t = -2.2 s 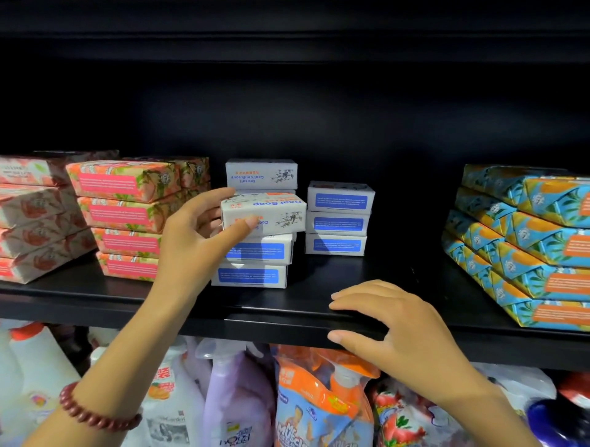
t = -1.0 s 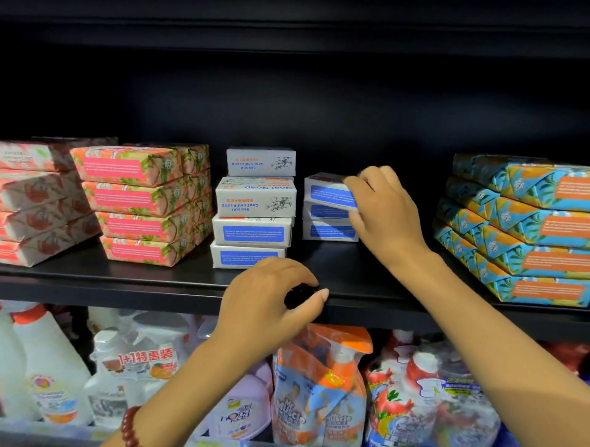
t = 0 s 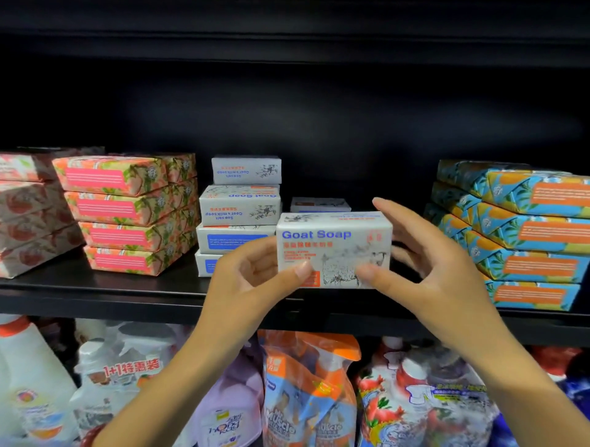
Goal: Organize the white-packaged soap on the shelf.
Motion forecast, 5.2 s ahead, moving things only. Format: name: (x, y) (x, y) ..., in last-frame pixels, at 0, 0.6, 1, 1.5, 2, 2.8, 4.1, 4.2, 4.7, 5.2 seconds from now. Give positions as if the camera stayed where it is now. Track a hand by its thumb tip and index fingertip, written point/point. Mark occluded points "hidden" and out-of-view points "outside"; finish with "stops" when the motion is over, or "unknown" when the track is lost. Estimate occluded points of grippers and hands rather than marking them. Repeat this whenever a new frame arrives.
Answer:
white goat soap box: (334, 250) (331, 261) (337, 266) (310, 263) (239, 274) (232, 279) (219, 272) stops
white goat soap box: (321, 205) (321, 205) (321, 205) (321, 205) (321, 205) (321, 205) (318, 217) (322, 220) (344, 246) (333, 251)
left hand: (309, 270)/(312, 244) (324, 302)/(309, 232) (329, 297)/(319, 226) (302, 296)/(280, 245) (235, 304)/(216, 251) (242, 297)/(231, 268) (351, 313)/(336, 300) (353, 309)/(340, 291) (304, 221)/(336, 248) (317, 269)/(312, 240)
right hand: (358, 273)/(368, 204) (335, 304)/(352, 222) (340, 279)/(344, 236) (325, 284)/(330, 252) (307, 335)/(314, 294) (308, 336)/(316, 296) (337, 229)/(332, 204) (340, 232)/(337, 208) (371, 260)/(371, 235) (351, 276)/(377, 200)

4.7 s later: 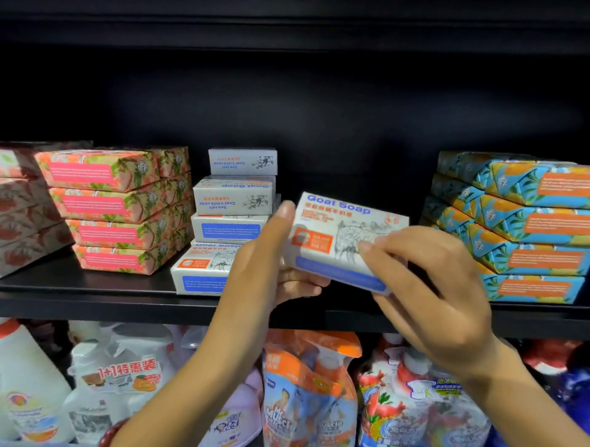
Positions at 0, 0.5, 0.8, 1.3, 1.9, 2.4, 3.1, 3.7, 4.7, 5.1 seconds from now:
white goat soap box: (346, 241) (333, 246) (338, 252) (328, 263) (327, 257) (250, 171) (233, 170) stops
white goat soap box: (318, 230) (318, 230) (318, 230) (318, 230) (318, 230) (318, 230) (318, 230) (316, 228) (364, 233) (353, 255)
left hand: (303, 216)/(337, 244) (318, 266)/(311, 236) (318, 273)/(306, 223) (323, 308)/(310, 232) (315, 296)/(292, 229) (256, 175)/(212, 146) (208, 187)/(199, 149) (336, 299)/(332, 297) (331, 263)/(319, 239) (341, 265)/(334, 239)
right hand: (374, 255)/(373, 230) (354, 273)/(379, 193) (359, 268)/(373, 232) (357, 297)/(365, 205) (352, 271)/(353, 243) (316, 324)/(315, 291) (317, 313)/(314, 289) (335, 243)/(324, 214) (359, 265)/(377, 204) (349, 292)/(368, 198)

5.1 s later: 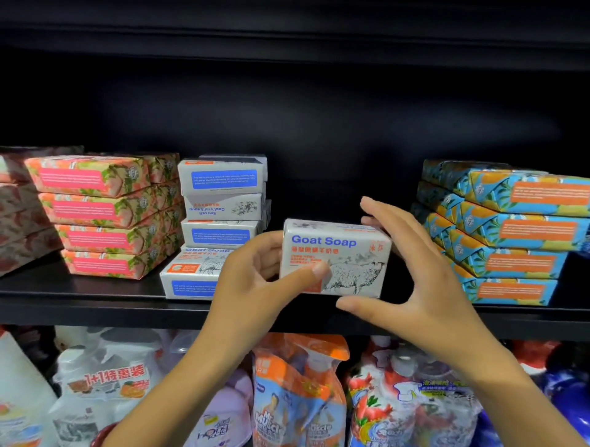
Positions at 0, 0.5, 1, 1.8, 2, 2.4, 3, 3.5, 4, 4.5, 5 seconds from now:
white goat soap box: (197, 275) (197, 275) (197, 275) (197, 275) (197, 275) (197, 275) (197, 275) (197, 275) (212, 276) (207, 277) (247, 282)
white goat soap box: (221, 176) (221, 176) (221, 176) (221, 176) (221, 176) (221, 176) (221, 176) (221, 176) (219, 178) (240, 186) (304, 223)
white goat soap box: (335, 259) (342, 258) (335, 266) (351, 272) (360, 252) (319, 259) (299, 249) stops
left hand: (326, 269)/(320, 244) (335, 274)/(318, 230) (327, 293)/(321, 233) (346, 309)/(322, 244) (325, 306)/(316, 276) (320, 312)/(309, 308) (317, 314)/(309, 308) (279, 298)/(273, 275) (226, 301)/(214, 268) (227, 307)/(207, 249) (265, 311)/(248, 252)
right hand: (333, 295)/(352, 205) (357, 270)/(358, 237) (342, 294)/(353, 214) (347, 311)/(354, 234) (351, 282)/(366, 220) (317, 273)/(326, 240) (311, 250)/(314, 236) (297, 225)/(301, 201) (213, 195)/(228, 161) (233, 208)/(257, 162) (298, 239)/(314, 204)

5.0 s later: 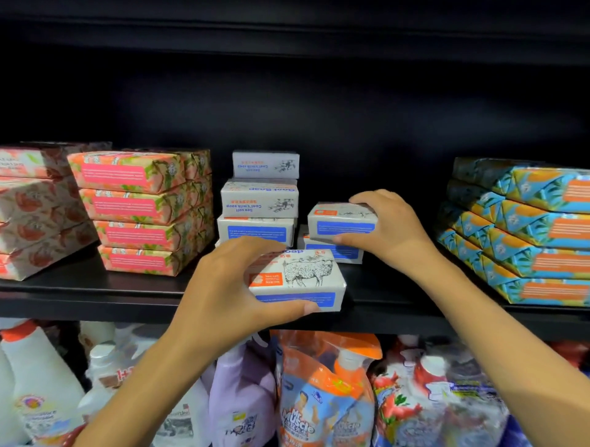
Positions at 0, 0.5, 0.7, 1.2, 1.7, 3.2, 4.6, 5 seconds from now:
white goat soap box: (260, 199) (260, 199) (260, 199) (260, 199) (260, 199) (250, 203) (393, 210) (346, 172)
white goat soap box: (297, 280) (304, 283) (313, 261) (364, 196) (348, 201) (343, 199) stops
white goat soap box: (256, 230) (256, 230) (256, 230) (256, 230) (256, 230) (256, 230) (271, 239) (294, 270)
left hand: (316, 309)/(290, 249) (324, 312)/(296, 252) (331, 285)/(301, 233) (380, 213)/(354, 165) (351, 203)/(341, 178) (275, 307)/(257, 289) (299, 280)/(269, 220) (324, 310)/(292, 243)
right hand: (331, 237)/(346, 202) (321, 242)/(329, 204) (349, 235)/(359, 198) (375, 324)/(368, 280) (375, 323)/(367, 278) (234, 229)/(243, 181) (368, 231)/(384, 176) (330, 188)/(343, 161)

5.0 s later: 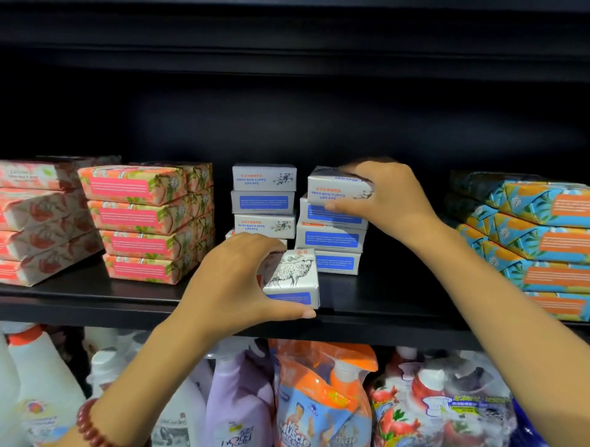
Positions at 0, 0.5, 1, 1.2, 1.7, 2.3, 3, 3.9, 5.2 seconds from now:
white goat soap box: (287, 279) (309, 285) (348, 285) (342, 282) (337, 276) (338, 268) (330, 279) stops
white goat soap box: (232, 236) (232, 236) (232, 236) (232, 236) (232, 236) (232, 236) (237, 259) (266, 235) (347, 242)
white goat soap box: (265, 178) (265, 178) (265, 178) (265, 178) (265, 178) (265, 178) (265, 178) (265, 178) (256, 214)
left hand: (315, 319)/(287, 253) (338, 325)/(309, 257) (376, 312)/(333, 276) (355, 305)/(337, 272) (328, 290)/(317, 281) (331, 280)/(328, 263) (252, 325)/(235, 295) (236, 317)/(226, 287) (251, 236)/(237, 204)
right hand: (324, 200)/(338, 175) (326, 195)/(338, 164) (399, 319)/(382, 293) (397, 321)/(383, 294) (394, 325)/(386, 300) (392, 318)/(388, 301) (244, 257)/(261, 242) (253, 256)/(275, 202) (333, 263)/(342, 210)

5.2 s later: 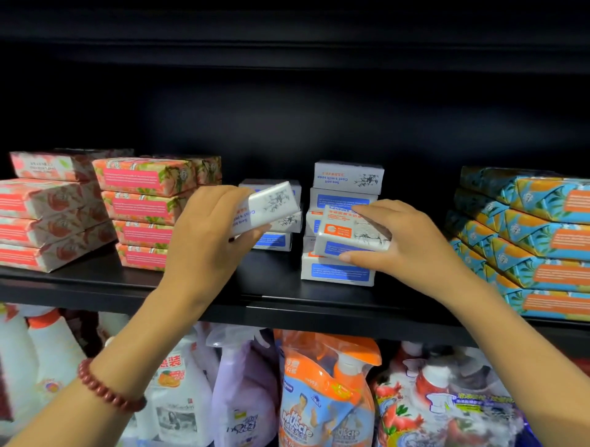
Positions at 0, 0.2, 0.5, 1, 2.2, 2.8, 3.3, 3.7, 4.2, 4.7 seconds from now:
white goat soap box: (352, 236) (340, 238) (337, 236) (339, 244) stops
white goat soap box: (263, 207) (260, 218) (265, 229) (311, 208) (347, 211) stops
white goat soap box: (274, 185) (274, 185) (274, 185) (274, 185) (274, 185) (274, 185) (251, 201) (248, 234) (349, 258) (407, 263)
white goat soap box: (284, 223) (284, 223) (284, 223) (284, 223) (284, 223) (284, 223) (284, 223) (284, 223) (284, 223) (273, 219)
left hand: (257, 229)/(243, 196) (256, 240)/(242, 207) (259, 250)/(246, 214) (311, 218)/(297, 189) (296, 247)/(286, 220) (231, 305)/(229, 281) (230, 302)/(231, 276) (230, 302)/(231, 278) (273, 235)/(276, 198) (262, 230)/(266, 203)
right hand: (338, 256)/(349, 205) (325, 256)/(333, 212) (324, 251)/(329, 217) (376, 259)/(383, 228) (361, 276)/(361, 258) (237, 215)/(252, 187) (249, 207)/(248, 182) (234, 245)/(256, 217) (337, 264)/(358, 233) (408, 271)/(422, 237)

